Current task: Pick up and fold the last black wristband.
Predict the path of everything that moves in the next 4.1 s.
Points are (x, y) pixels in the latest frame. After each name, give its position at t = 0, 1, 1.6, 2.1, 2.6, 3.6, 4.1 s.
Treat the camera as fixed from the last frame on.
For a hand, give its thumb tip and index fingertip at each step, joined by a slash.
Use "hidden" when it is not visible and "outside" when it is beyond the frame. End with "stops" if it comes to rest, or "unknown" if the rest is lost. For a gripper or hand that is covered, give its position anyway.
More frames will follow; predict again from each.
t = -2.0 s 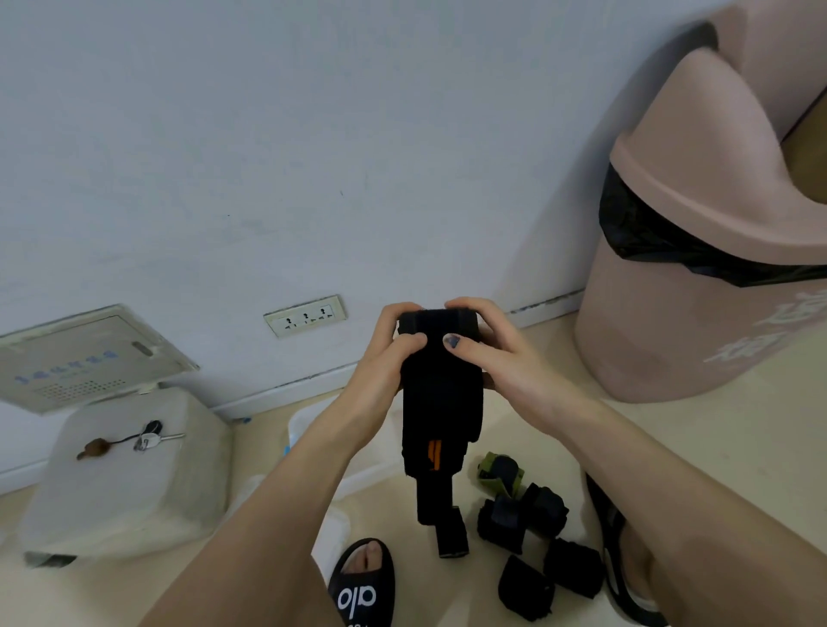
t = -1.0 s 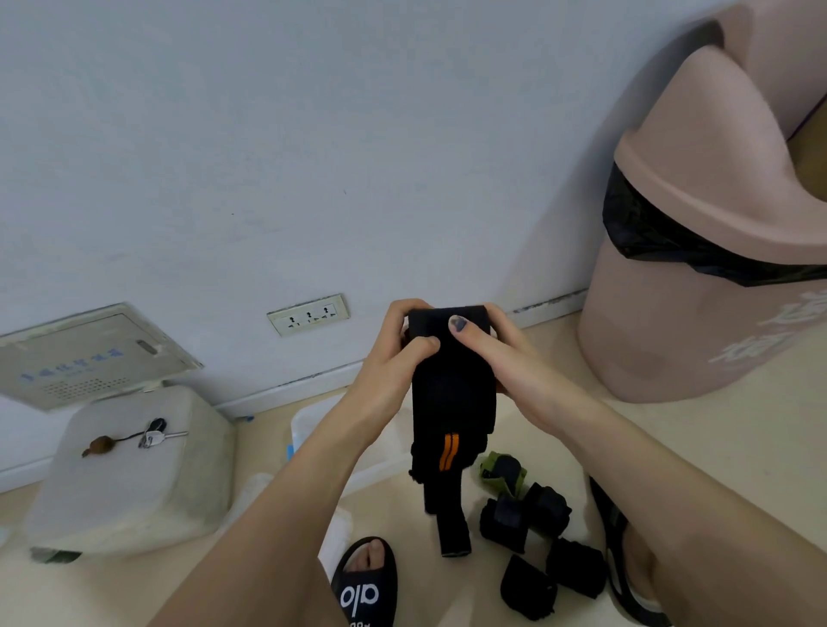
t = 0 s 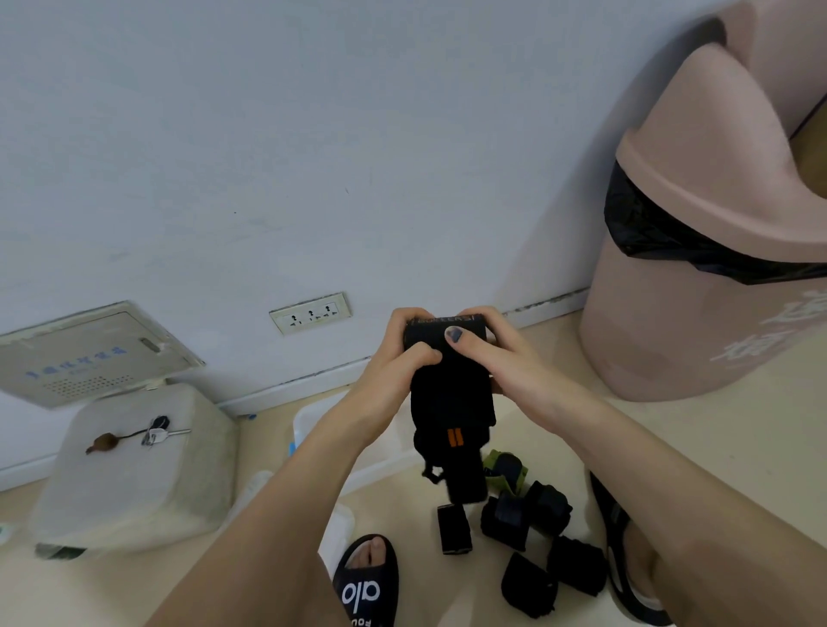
black wristband with orange stripes: (451, 378) (449, 372) (444, 368) (444, 365) (447, 364) (428, 345) (439, 394)
left hand: (435, 356)/(439, 327) (427, 318)/(433, 317) (427, 344)/(432, 323) (426, 337)/(431, 334) (439, 328)/(443, 337) (427, 329)/(406, 328) (438, 361)/(428, 369)
right hand: (447, 326)/(449, 325) (450, 341)/(452, 318) (446, 332)/(441, 328) (441, 371)/(440, 325) (445, 355)/(449, 327) (442, 377)/(463, 325) (440, 384)/(466, 352)

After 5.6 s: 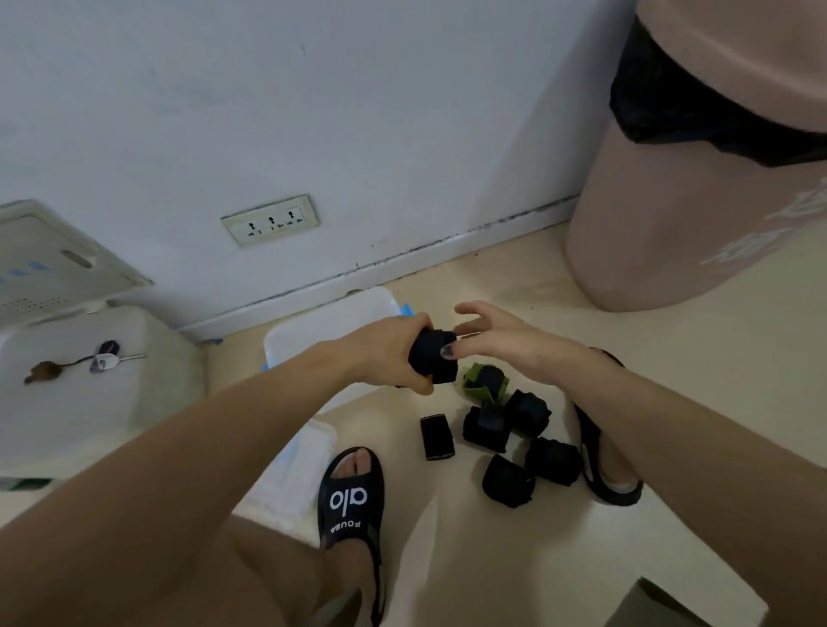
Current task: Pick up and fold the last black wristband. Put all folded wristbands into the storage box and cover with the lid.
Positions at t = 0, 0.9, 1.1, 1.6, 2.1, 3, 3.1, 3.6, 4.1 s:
black wristband with orange stripes: (433, 356) (338, 336) (327, 355) (325, 353) (308, 347) (322, 355) stops
green and black rolled wristband: (485, 383) (468, 350) (412, 299) (371, 336) stops
small black rolled wristband: (437, 437) (437, 437) (437, 437) (437, 437) (437, 437) (440, 448) (438, 449) (363, 323) (341, 374)
black rolled wristband: (486, 428) (486, 428) (486, 428) (486, 428) (486, 428) (482, 429) (481, 428) (426, 309) (374, 348)
left hand: (431, 387)/(431, 343) (340, 349)/(332, 324) (328, 366)/(326, 336) (314, 358)/(318, 337) (337, 343)/(342, 324) (431, 442)/(449, 429) (434, 440)/(447, 430) (371, 342)/(357, 327) (343, 384)/(337, 365)
right hand: (442, 355)/(453, 310) (466, 364)/(474, 339) (415, 317)/(416, 285) (382, 331)/(373, 318) (378, 323)/(367, 305) (486, 439)/(484, 408) (487, 438)/(483, 410) (425, 330)/(434, 303) (379, 352)/(371, 327)

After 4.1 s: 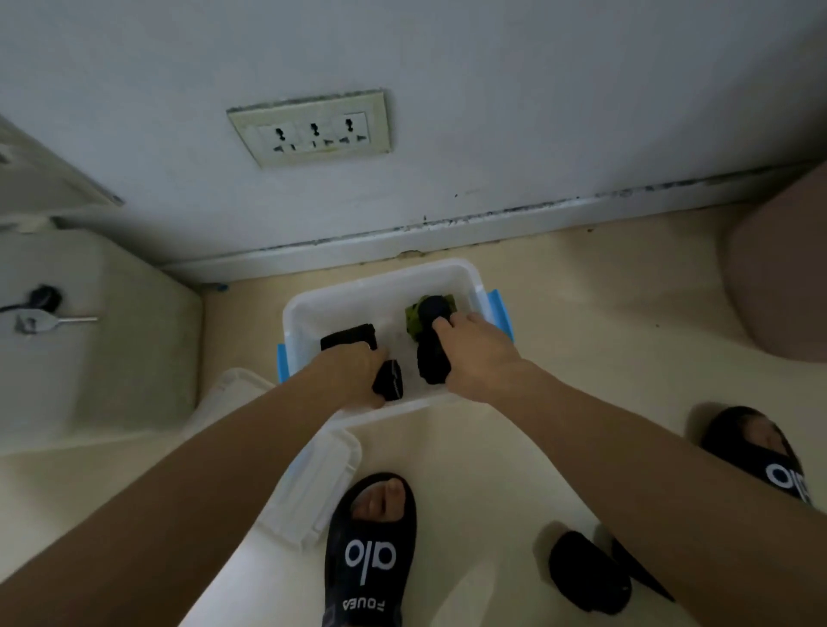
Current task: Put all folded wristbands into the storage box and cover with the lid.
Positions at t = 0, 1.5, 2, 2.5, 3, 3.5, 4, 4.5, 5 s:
small black rolled wristband: (381, 379) (364, 385) stops
black rolled wristband: hidden (616, 478) (611, 432) (429, 308) (428, 307) (430, 306) (441, 313) stops
black rolled wristband: (589, 571) (593, 555) (565, 484) (361, 337) (341, 327) (336, 321) stops
black rolled wristband: (640, 569) (640, 569) (640, 569) (640, 569) (640, 569) (640, 569) (640, 569) (641, 547) (473, 343)
left hand: (383, 396)/(377, 363) (609, 598)/(647, 569) (574, 502)/(576, 455) (376, 353)/(360, 313) (333, 352)/(350, 324) (333, 347)/(342, 313) (512, 405)/(530, 384) (571, 480)/(602, 457) (445, 376)/(431, 361)
right hand: (445, 368)/(438, 325) (627, 501)/(642, 460) (617, 457)/(627, 418) (445, 329)/(430, 280) (472, 330)/(444, 287) (461, 337)/(439, 293) (614, 406)/(611, 375) (641, 570)/(648, 516) (483, 373)/(485, 314)

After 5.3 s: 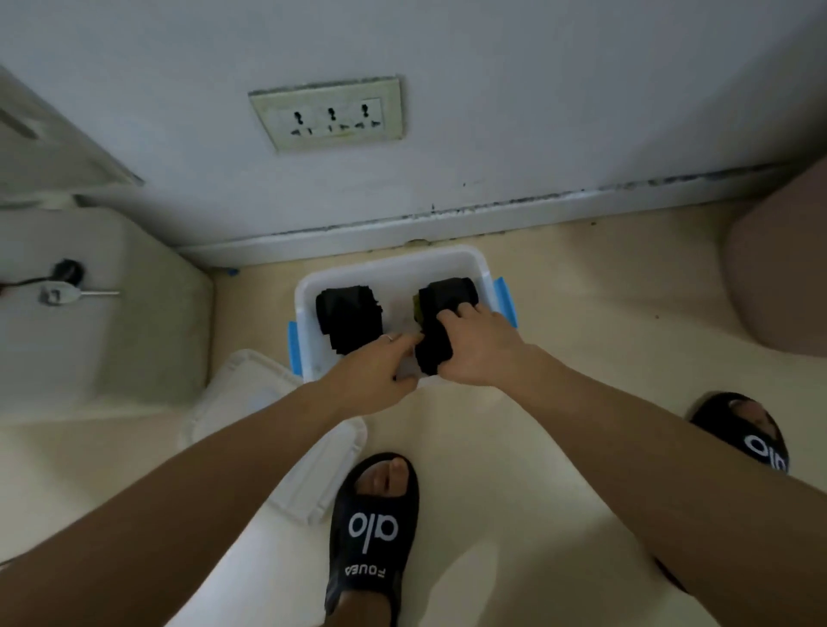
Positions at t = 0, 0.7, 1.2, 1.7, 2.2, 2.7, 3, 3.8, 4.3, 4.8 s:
translucent lid with blue handle: (274, 434) (274, 434) (274, 434) (262, 426) (300, 539) (433, 483) (416, 404) (396, 326) stops
left hand: (414, 376)/(428, 341) (341, 397)/(331, 401) (360, 452)/(381, 425) (366, 430)/(368, 413) (354, 437)/(344, 426) (287, 438)/(204, 418) (285, 339)/(238, 347) (304, 314)/(276, 288) (317, 320)/(290, 323) (323, 345)/(300, 349)
right hand: (436, 361)/(438, 320) (356, 394)/(355, 389) (389, 433)/(379, 411) (401, 426)/(394, 404) (421, 401)/(425, 403) (556, 411)/(549, 410) (541, 374)/(541, 362) (493, 300)/(500, 305) (490, 305)/(495, 300) (489, 317)/(508, 293)

